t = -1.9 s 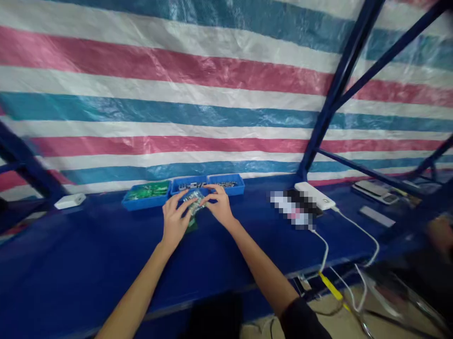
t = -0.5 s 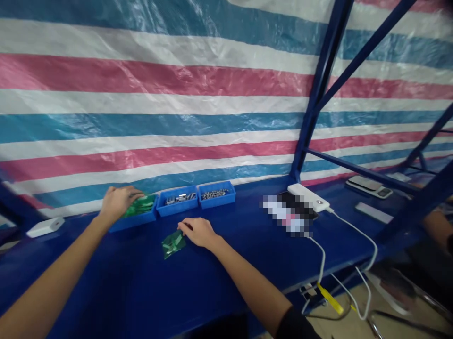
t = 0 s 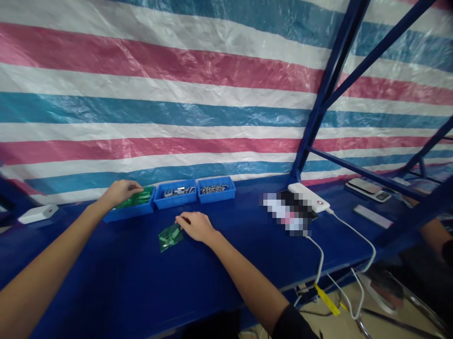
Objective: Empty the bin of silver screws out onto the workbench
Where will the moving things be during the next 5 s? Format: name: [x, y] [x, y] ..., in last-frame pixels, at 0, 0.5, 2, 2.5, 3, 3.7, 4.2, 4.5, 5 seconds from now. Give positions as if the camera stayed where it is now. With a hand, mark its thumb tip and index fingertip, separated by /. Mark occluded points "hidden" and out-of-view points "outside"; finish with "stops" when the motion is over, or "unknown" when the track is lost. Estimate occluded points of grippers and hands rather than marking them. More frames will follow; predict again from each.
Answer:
small green plastic bag: [170, 237] [162, 244] [175, 206] [175, 211] [134, 197] [140, 194] [134, 196] [134, 198] [139, 195]
left hand: [150, 189]/[142, 191] [152, 196]/[151, 191] [181, 205]/[179, 206] [179, 209]/[180, 208] [136, 188]/[143, 189] [142, 186]/[145, 184] [137, 196]/[139, 193] [144, 193]/[141, 198] [154, 193]/[149, 193]
right hand: [177, 218]/[176, 225] [166, 246]/[172, 224] [187, 206]/[190, 200] [189, 208]/[192, 207] [183, 218]/[182, 217] [183, 217]/[181, 217] [183, 217]/[183, 219] [183, 219]/[182, 220] [182, 221]/[180, 222]

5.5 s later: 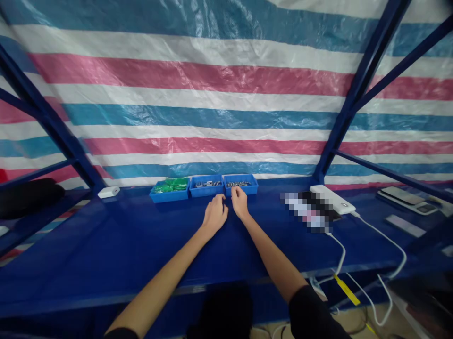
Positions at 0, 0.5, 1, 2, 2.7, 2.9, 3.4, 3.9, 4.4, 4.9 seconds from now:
blue plastic screw bin: [241, 185] [241, 185] [241, 185] [241, 185] [241, 185] [241, 185] [239, 186] [242, 203] stops
bunch of silver screws: [239, 184] [239, 184] [239, 184] [239, 184] [239, 184] [239, 184] [236, 185] [240, 200] [244, 204] [243, 203]
left hand: [223, 205]/[225, 199] [223, 209]/[223, 210] [216, 202]/[212, 190] [221, 199]/[221, 203] [222, 206]/[222, 205] [222, 206]/[222, 207] [223, 203]/[222, 208] [224, 206]/[226, 199] [239, 210]/[243, 207] [237, 206]/[240, 200]
right hand: [232, 188]/[229, 195] [222, 202]/[222, 210] [231, 197]/[233, 188] [224, 194]/[223, 194] [220, 201]/[219, 206] [220, 201]/[220, 206] [240, 187]/[240, 184] [249, 194]/[246, 197] [253, 207]/[257, 205] [252, 208]/[254, 203]

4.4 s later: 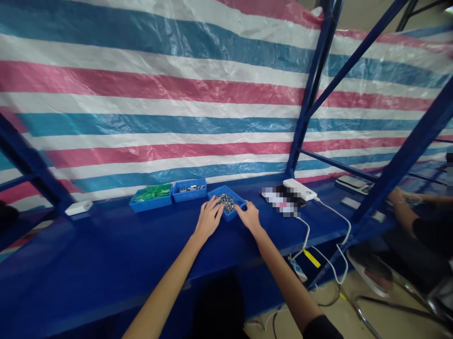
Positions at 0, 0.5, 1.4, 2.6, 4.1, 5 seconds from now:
blue plastic screw bin: [226, 202] [227, 200] [226, 201] [218, 198] [233, 183] [230, 179]
bunch of silver screws: [226, 202] [226, 202] [226, 202] [220, 210] [214, 203] [224, 207]
left hand: [222, 208]/[226, 206] [220, 205]/[223, 199] [219, 203]/[222, 199] [226, 209]/[219, 196] [239, 231]/[239, 212] [229, 198]/[229, 194]
right hand: [235, 204]/[239, 202] [234, 204]/[236, 200] [264, 191]/[263, 186] [222, 213]/[227, 191] [240, 177]/[239, 180] [243, 185]/[242, 179]

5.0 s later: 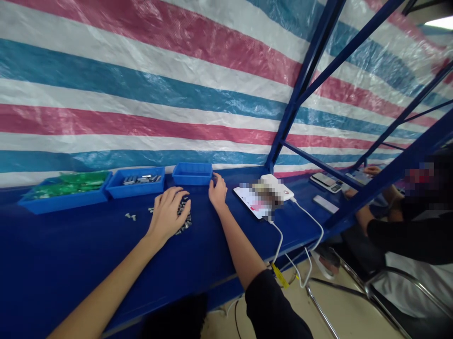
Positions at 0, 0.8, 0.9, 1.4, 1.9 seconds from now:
bunch of silver screws: [180, 214] [179, 213] [181, 216] [167, 206] [167, 206]
left hand: [189, 202]/[190, 195] [175, 196]/[178, 190] [185, 203]/[189, 198] [201, 219]/[204, 219] [201, 219]/[204, 220]
right hand: [213, 181]/[213, 173] [222, 197]/[217, 184] [253, 215]/[247, 211] [287, 205]/[283, 209] [283, 191]/[277, 195]

